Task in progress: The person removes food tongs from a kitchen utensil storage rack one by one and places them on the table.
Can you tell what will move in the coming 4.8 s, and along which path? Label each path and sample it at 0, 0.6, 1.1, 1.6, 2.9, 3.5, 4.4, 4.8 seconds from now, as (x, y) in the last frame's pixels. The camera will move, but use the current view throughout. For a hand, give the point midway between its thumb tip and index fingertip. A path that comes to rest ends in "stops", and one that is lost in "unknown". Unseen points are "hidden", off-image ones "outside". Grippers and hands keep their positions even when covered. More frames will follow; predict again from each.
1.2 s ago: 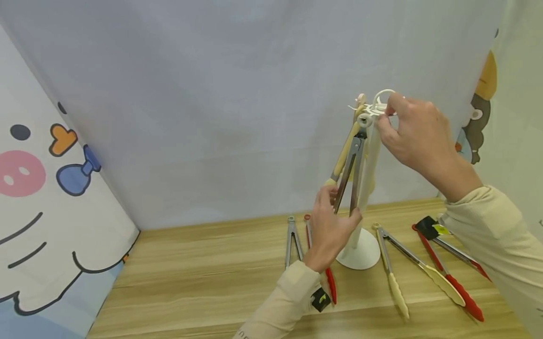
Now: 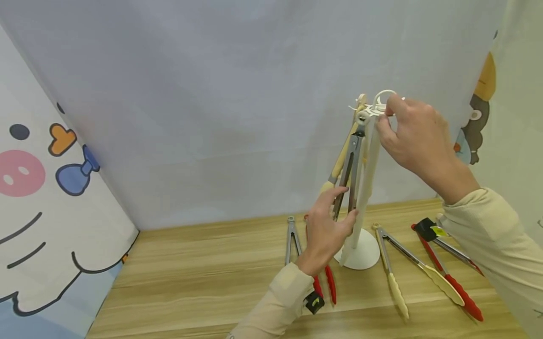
long white tipped tongs: (349, 186) (342, 184) (330, 185) (318, 193) (290, 211) (280, 218) (274, 231) (272, 238)
left hand: (344, 197) (341, 197) (330, 199) (319, 202) (291, 208) (283, 212) (274, 218) (273, 223)

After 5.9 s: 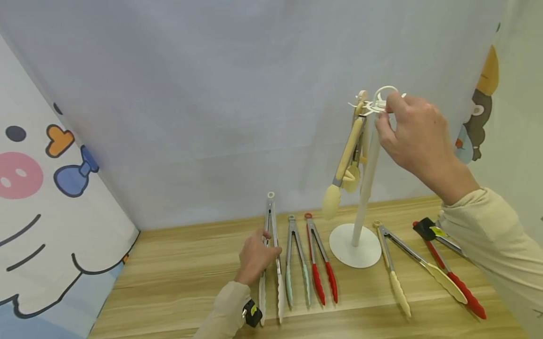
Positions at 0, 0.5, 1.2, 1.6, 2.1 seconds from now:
long white tipped tongs: (271, 256) (272, 264) (274, 270) stops
left hand: (272, 239) (274, 245) (277, 252) (277, 254) (279, 244)

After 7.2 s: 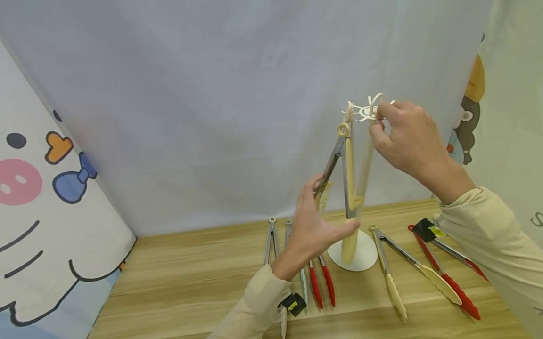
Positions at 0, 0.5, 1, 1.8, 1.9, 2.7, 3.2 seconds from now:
yellow handled tongs: (339, 186) (325, 195) (311, 203) (290, 210) (288, 211) (271, 219) (260, 225)
left hand: (333, 196) (321, 199) (310, 204) (290, 210) (288, 211) (271, 218) (262, 222)

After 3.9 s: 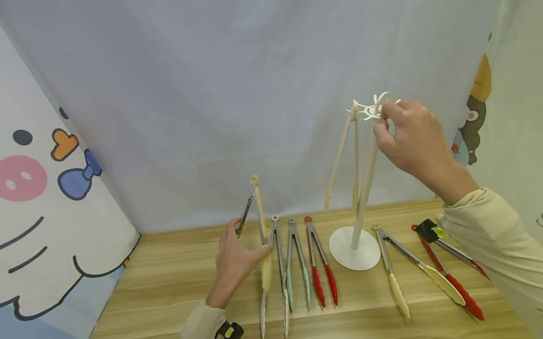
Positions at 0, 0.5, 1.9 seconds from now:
yellow handled tongs: (250, 232) (247, 236) (243, 247)
left hand: (254, 227) (249, 232) (245, 240)

